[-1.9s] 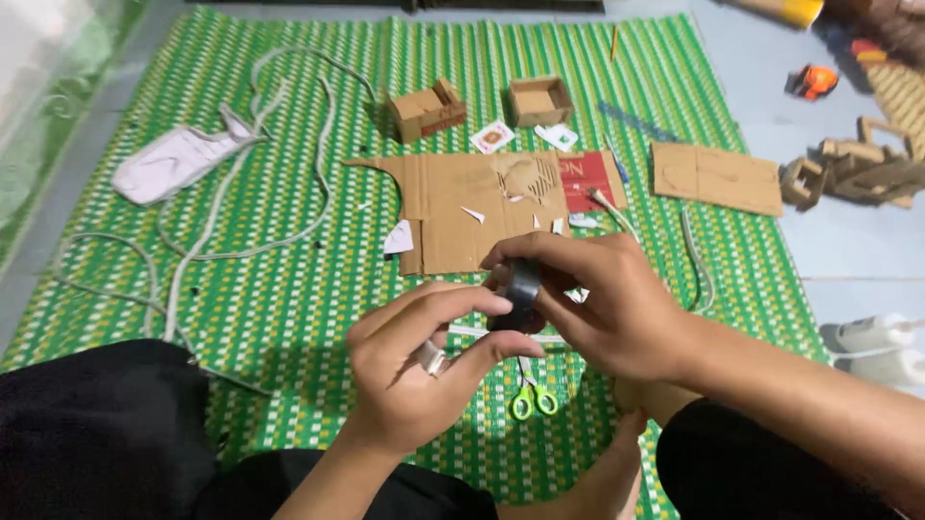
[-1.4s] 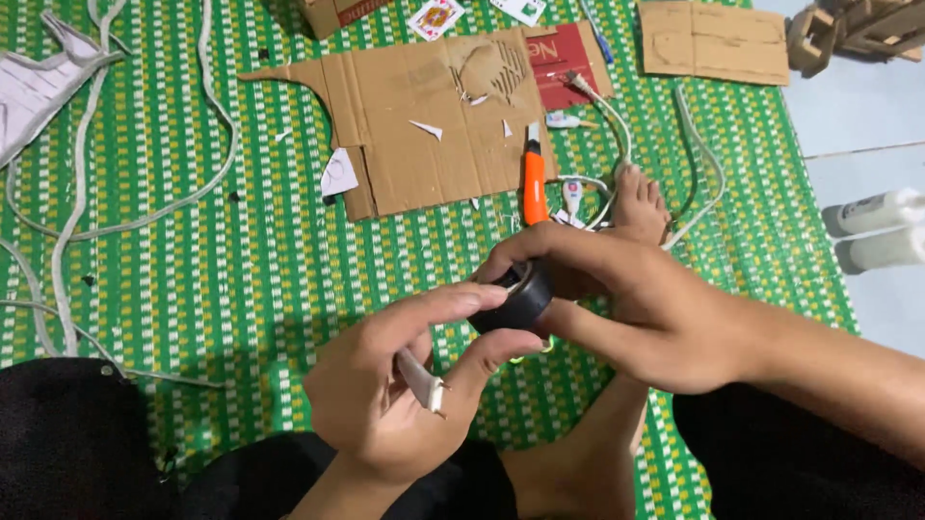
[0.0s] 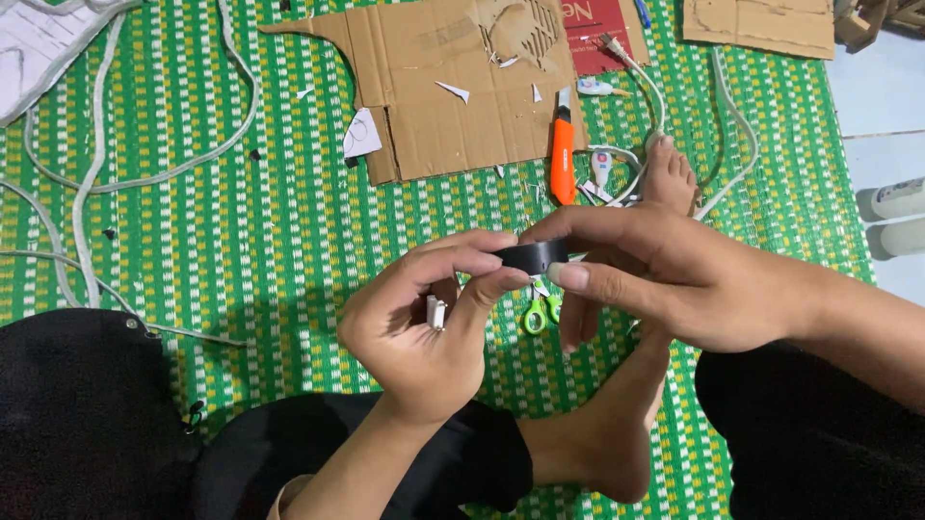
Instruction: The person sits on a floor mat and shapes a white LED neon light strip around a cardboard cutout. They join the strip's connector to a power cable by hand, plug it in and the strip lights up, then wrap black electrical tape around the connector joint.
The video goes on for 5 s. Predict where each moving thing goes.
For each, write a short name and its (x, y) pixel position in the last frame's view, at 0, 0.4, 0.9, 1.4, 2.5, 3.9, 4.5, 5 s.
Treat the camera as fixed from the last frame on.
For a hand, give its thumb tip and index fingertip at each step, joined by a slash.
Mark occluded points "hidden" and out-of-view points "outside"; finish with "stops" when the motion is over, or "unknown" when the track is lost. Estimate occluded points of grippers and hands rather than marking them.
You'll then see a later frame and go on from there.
black electrical tape roll: (532, 257) (530, 254) (526, 249) (537, 258) (540, 227) (527, 226) (526, 242) (527, 241)
white cable with pin connector: (437, 312) (426, 312) (421, 303) (434, 316) (499, 302) (456, 293) (475, 284) (441, 274)
left hand: (524, 270)/(493, 265) (523, 269)/(494, 265) (519, 265)/(489, 257) (535, 279)/(507, 269) (510, 247)/(509, 225) (526, 247)/(514, 223) (495, 244)/(493, 233) (527, 243)/(505, 216)
right hand: (572, 281)/(525, 263) (564, 278)/(539, 284) (568, 272)/(526, 266) (568, 283)/(546, 290) (567, 252)/(562, 250) (564, 256)/(556, 267) (552, 272)/(550, 272) (569, 271)/(552, 267)

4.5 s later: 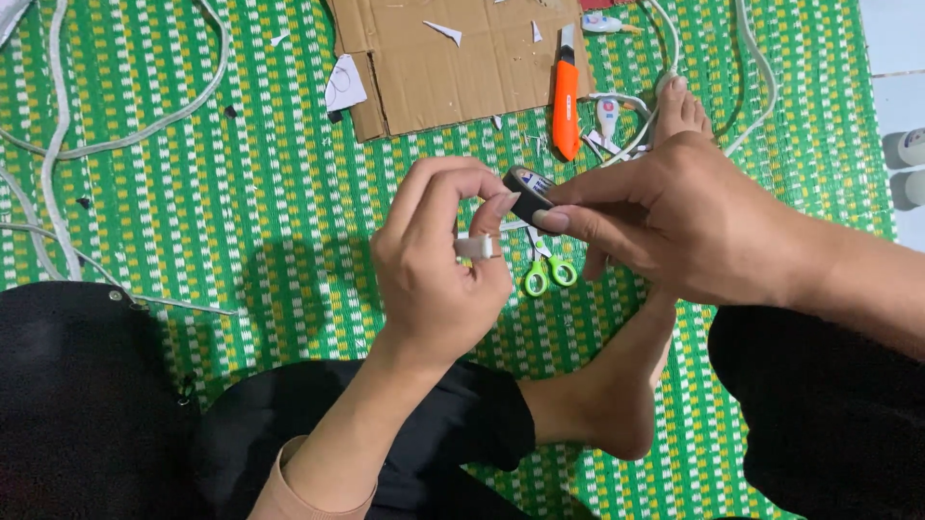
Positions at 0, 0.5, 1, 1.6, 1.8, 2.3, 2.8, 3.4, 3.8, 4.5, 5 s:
black electrical tape roll: (532, 198) (534, 197) (532, 200) (530, 191) (537, 206) (530, 190) (525, 201) (531, 184) (577, 138) (605, 215) (618, 201)
white cable with pin connector: (474, 247) (436, 236) (473, 255) (413, 205) (442, 260) (438, 245) (437, 225) (412, 198) (449, 154) (525, 197) (532, 203)
left hand: (497, 201)/(495, 189) (535, 200)/(510, 168) (504, 191)/(497, 184) (468, 159)/(484, 179) (525, 194)/(512, 179) (527, 194)/(498, 182) (491, 189)/(489, 182) (488, 199)/(475, 171) (447, 173)/(495, 170) (525, 241)/(534, 163) (537, 247)/(547, 169)
right hand: (560, 232)/(557, 232) (579, 231)/(558, 226) (566, 236)/(556, 232) (575, 231)/(554, 226) (572, 232)/(551, 227) (571, 239)/(552, 222) (571, 243)/(548, 230) (575, 219)/(561, 211) (603, 213)/(596, 166) (658, 258)/(643, 200) (653, 243)/(657, 213)

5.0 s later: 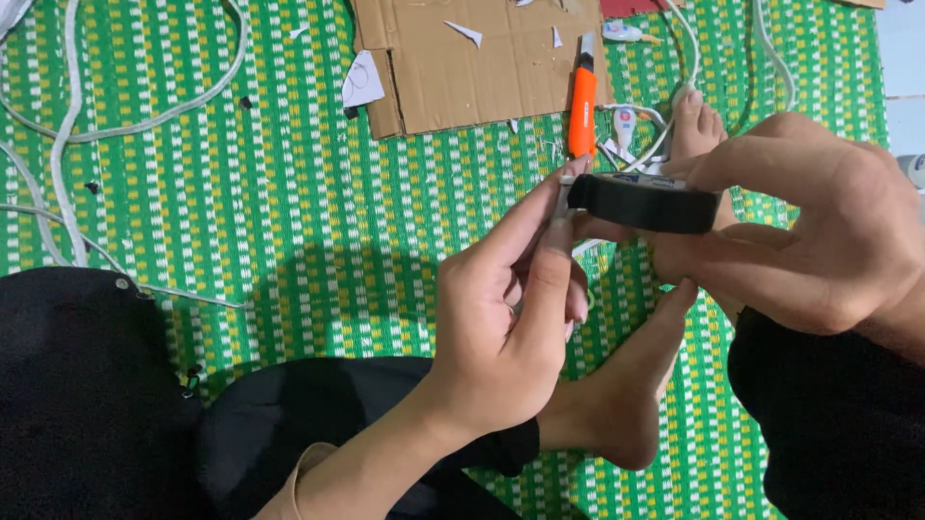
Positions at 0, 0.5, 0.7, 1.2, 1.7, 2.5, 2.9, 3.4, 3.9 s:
black electrical tape roll: (646, 202) (644, 203) (638, 209) (638, 212) (598, 202) (619, 216) (608, 212) (607, 216) (603, 219)
white cable with pin connector: (562, 201) (562, 200) (551, 208) (558, 189) (520, 174) (504, 171) (545, 173) (550, 177) (544, 180)
left hand: (565, 246)/(580, 166) (558, 250)/(583, 169) (577, 235)/(586, 173) (555, 213)/(590, 187) (514, 195)/(526, 201) (495, 184)/(524, 168) (525, 208)/(554, 183) (543, 200)/(563, 199) (534, 195)/(562, 181)
right hand: (680, 247)/(686, 216) (678, 257)/(682, 202) (684, 252)/(680, 203) (683, 261)/(678, 213) (631, 211)/(630, 220) (631, 251)/(625, 212) (624, 240)/(626, 205) stops

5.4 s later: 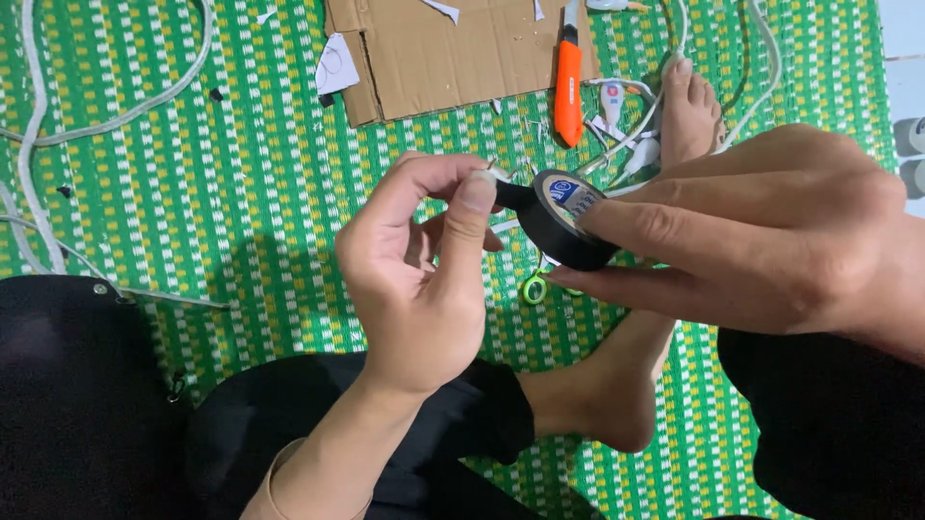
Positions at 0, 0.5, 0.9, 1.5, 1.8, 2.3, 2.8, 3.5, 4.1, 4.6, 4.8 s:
black electrical tape roll: (568, 218) (573, 205) (561, 199) (552, 197) (549, 197) (471, 143) (472, 175) (496, 154) (505, 177) (502, 183) (499, 196)
white cable with pin connector: (499, 178) (511, 174) (514, 193) (540, 229) (562, 244) (521, 175) (533, 162) (562, 162) (581, 165) (583, 144) (585, 142)
left hand: (489, 187)/(494, 177) (488, 187)/(500, 176) (490, 197)/(493, 197) (521, 231)/(549, 162) (542, 251)/(562, 171) (515, 195)/(450, 98) (538, 203)/(460, 160) (520, 193)/(507, 179) (523, 223)/(506, 212) (516, 238)/(497, 221) (511, 250)/(491, 235)
right hand: (589, 262)/(603, 218) (591, 251)/(598, 205) (597, 247)/(584, 199) (594, 245)/(575, 206) (600, 239)/(575, 205) (573, 231)/(558, 180) (557, 232)/(538, 163) (566, 202)/(569, 170) (587, 188)/(586, 195) (588, 167)/(590, 181) (586, 163)/(594, 177)

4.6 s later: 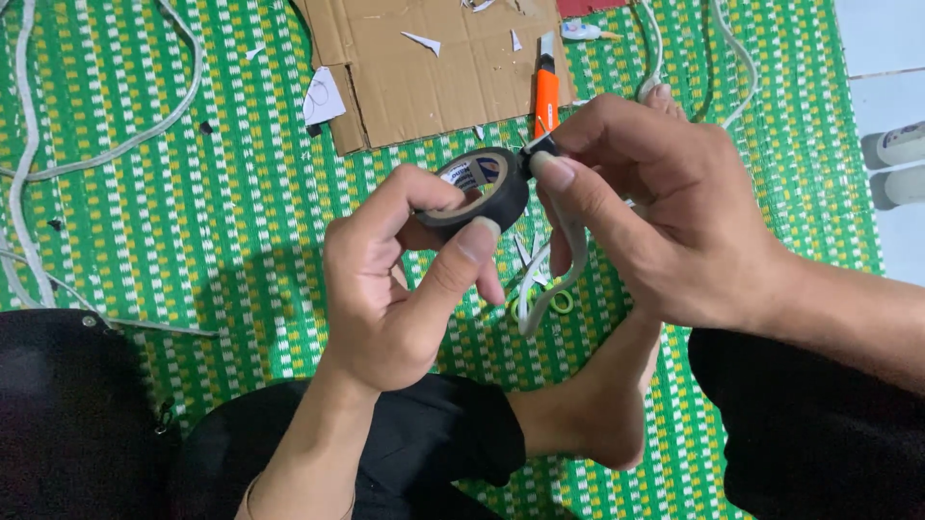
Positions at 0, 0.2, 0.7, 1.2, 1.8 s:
black electrical tape roll: (471, 192) (470, 205) (459, 197) (494, 226) (501, 242)
white cable with pin connector: (545, 156) (547, 154) (546, 160) (529, 163) (511, 177)
left hand: (486, 241)/(470, 228) (484, 254)/(464, 240) (465, 239)/(452, 231) (532, 282)/(509, 276) (545, 284)/(546, 319)
right hand: (551, 176)/(554, 189) (549, 173)/(557, 185) (566, 199)/(574, 176) (555, 188)/(543, 172) (574, 180)/(543, 181)

